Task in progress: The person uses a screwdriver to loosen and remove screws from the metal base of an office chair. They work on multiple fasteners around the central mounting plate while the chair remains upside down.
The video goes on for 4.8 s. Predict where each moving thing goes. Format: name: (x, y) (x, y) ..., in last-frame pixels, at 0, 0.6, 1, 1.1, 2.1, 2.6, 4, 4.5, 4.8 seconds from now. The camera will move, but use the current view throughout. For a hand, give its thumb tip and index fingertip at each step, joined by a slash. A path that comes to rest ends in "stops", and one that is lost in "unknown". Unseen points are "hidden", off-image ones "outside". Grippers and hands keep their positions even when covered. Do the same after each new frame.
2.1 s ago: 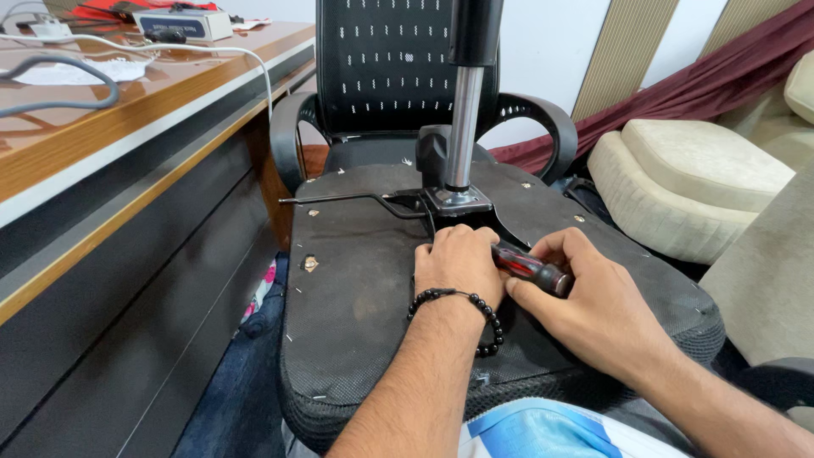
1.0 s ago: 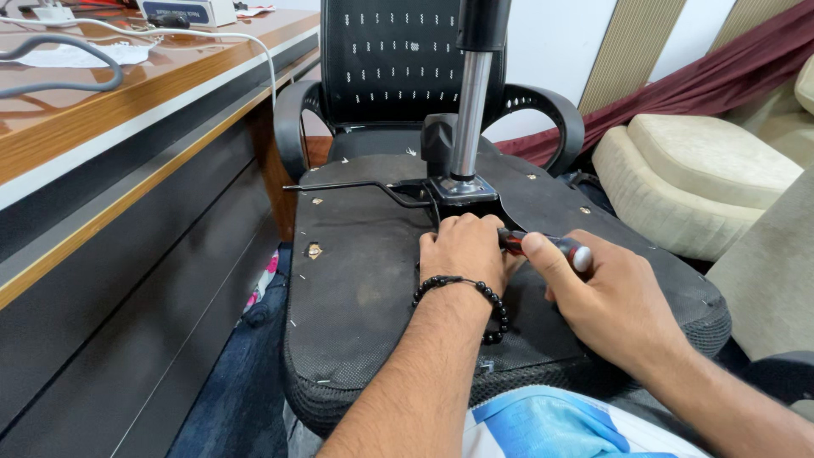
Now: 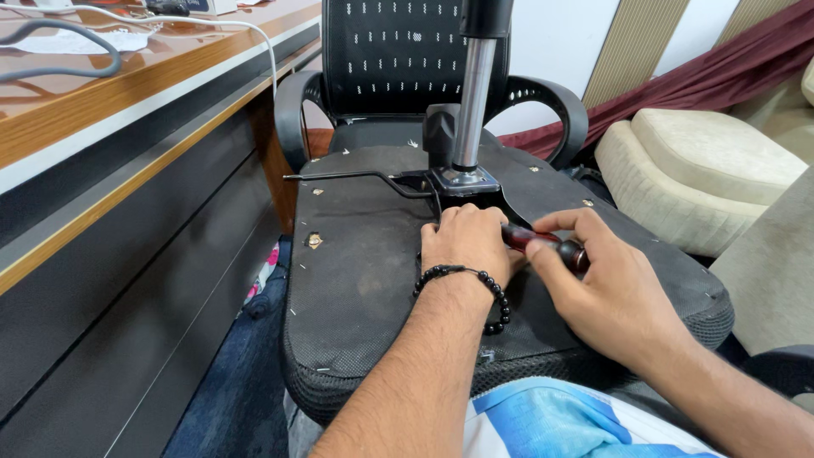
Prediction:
right hand: (533, 248)/(550, 233) (533, 265)/(538, 236) (533, 246)/(562, 275) (517, 252)/(557, 261) (518, 240)/(563, 276) (518, 243)/(556, 247) (531, 244)/(547, 245) (536, 235)/(566, 243) (531, 243)/(568, 249)

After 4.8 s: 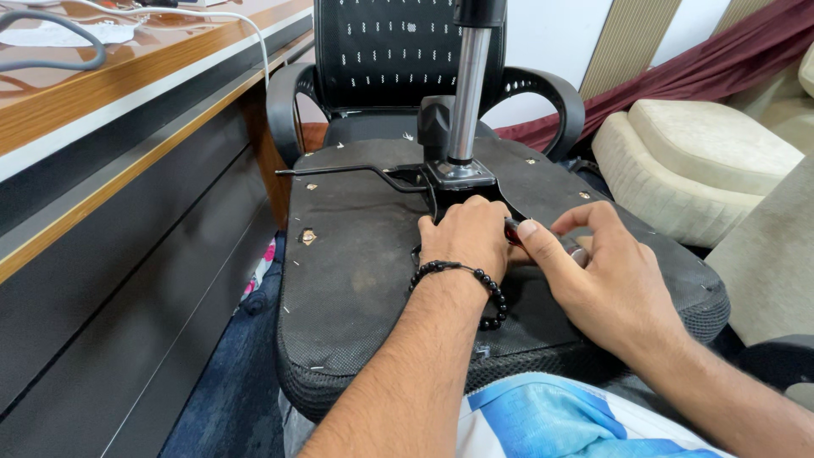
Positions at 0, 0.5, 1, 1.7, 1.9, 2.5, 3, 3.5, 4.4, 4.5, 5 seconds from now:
left hand: (530, 255)/(508, 237) (513, 245)/(495, 227) (517, 239)/(495, 227) (516, 245)/(492, 226) (514, 246)/(494, 223) (515, 245)/(494, 226) (522, 249)/(496, 222) stops
right hand: (531, 235)/(568, 240) (532, 240)/(569, 222) (529, 242)/(559, 223) (522, 246)/(542, 232) (520, 250)/(524, 213) (527, 236)/(551, 217) (530, 253)/(530, 224) (525, 241)/(540, 228) (526, 240)/(540, 232) (524, 245)/(538, 223) (527, 235)/(545, 248)

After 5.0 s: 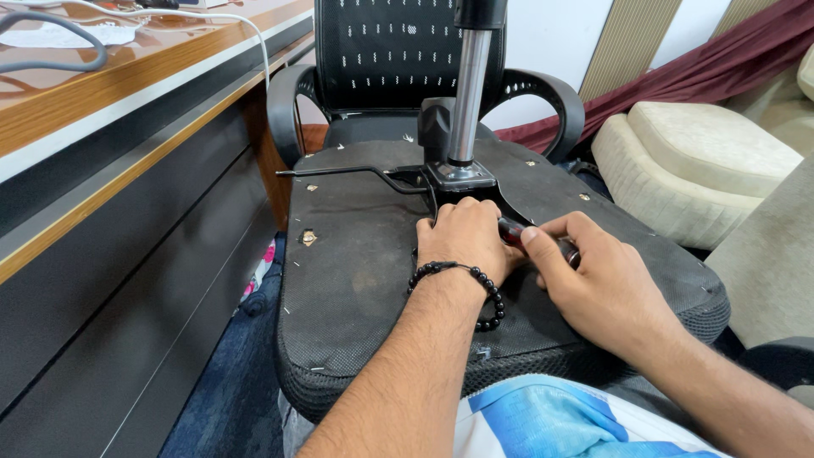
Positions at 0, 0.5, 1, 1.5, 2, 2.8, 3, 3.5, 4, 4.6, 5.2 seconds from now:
left hand: (526, 250)/(494, 224) (511, 240)/(493, 223) (521, 253)/(492, 227) (517, 246)/(492, 224) (517, 244)/(492, 221) (519, 251)/(493, 228) (521, 249)/(493, 232) (517, 248)/(490, 228) (524, 242)/(491, 219) stops
right hand: (524, 236)/(542, 249) (515, 240)/(541, 228) (529, 256)/(533, 226) (522, 247)/(539, 224) (520, 246)/(552, 241) (529, 246)/(537, 221) (524, 246)/(539, 225) (522, 248)/(538, 229) (530, 236)/(539, 220) (529, 241)/(540, 225) (523, 235)/(544, 233)

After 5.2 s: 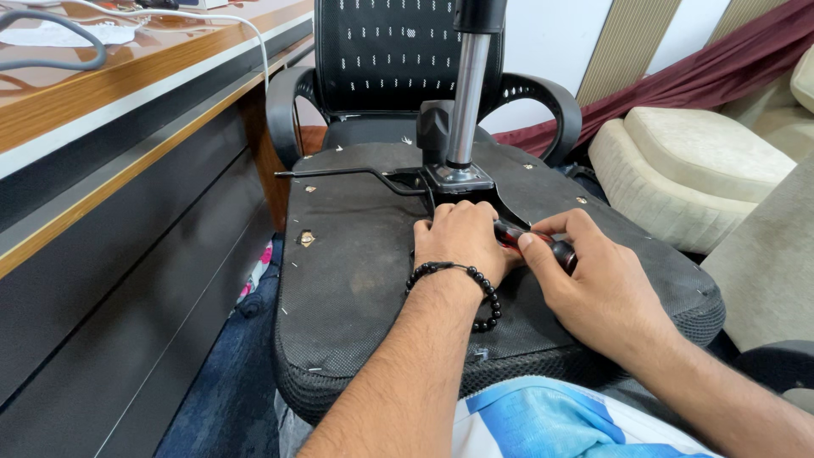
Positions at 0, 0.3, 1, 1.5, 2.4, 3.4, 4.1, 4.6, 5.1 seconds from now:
left hand: (527, 248)/(491, 223) (527, 249)/(491, 225) (523, 254)/(492, 226) (508, 250)/(495, 222) (508, 247)/(494, 223) (513, 253)/(495, 229) (515, 248)/(494, 229) (516, 249)/(493, 229) (509, 246)/(492, 225)
right hand: (522, 240)/(543, 237) (523, 245)/(542, 232) (521, 238)/(536, 234) (510, 258)/(516, 218) (507, 246)/(527, 233) (518, 260)/(518, 228) (510, 244)/(528, 233) (514, 250)/(531, 236) (511, 242)/(534, 235)

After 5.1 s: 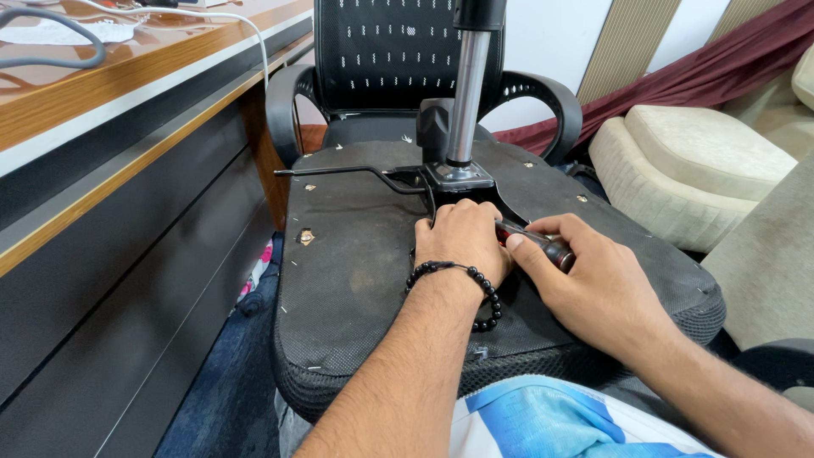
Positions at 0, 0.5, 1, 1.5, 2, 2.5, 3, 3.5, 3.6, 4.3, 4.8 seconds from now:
right hand: (513, 240)/(536, 233) (524, 261)/(521, 223) (528, 242)/(538, 228) (522, 246)/(541, 244) (528, 241)/(545, 213) (536, 234)/(543, 270) (526, 243)/(561, 283) (527, 229)/(555, 295) (525, 232)/(553, 288) (535, 234)/(569, 276) (536, 227)/(569, 273)

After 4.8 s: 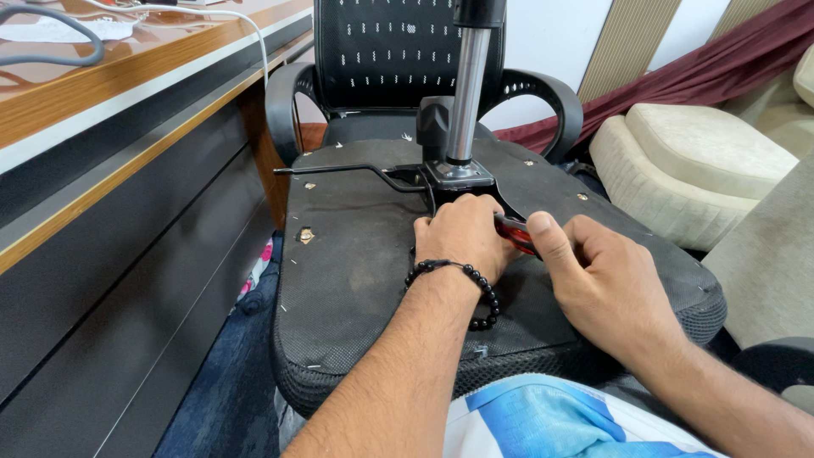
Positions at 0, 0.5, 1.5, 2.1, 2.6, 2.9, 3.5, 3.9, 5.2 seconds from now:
left hand: (523, 240)/(501, 232) (519, 247)/(498, 219) (511, 251)/(491, 220) (516, 248)/(487, 223) (522, 247)/(490, 220) (523, 247)/(493, 221) (524, 247)/(499, 226) (522, 249)/(493, 225) (522, 248)/(500, 233)
right hand: (537, 225)/(569, 271) (525, 246)/(561, 243) (526, 250)/(558, 254) (532, 235)/(554, 233) (531, 256)/(526, 221) (527, 249)/(538, 228) (528, 247)/(532, 226) (528, 251)/(541, 229) (523, 240)/(538, 228)

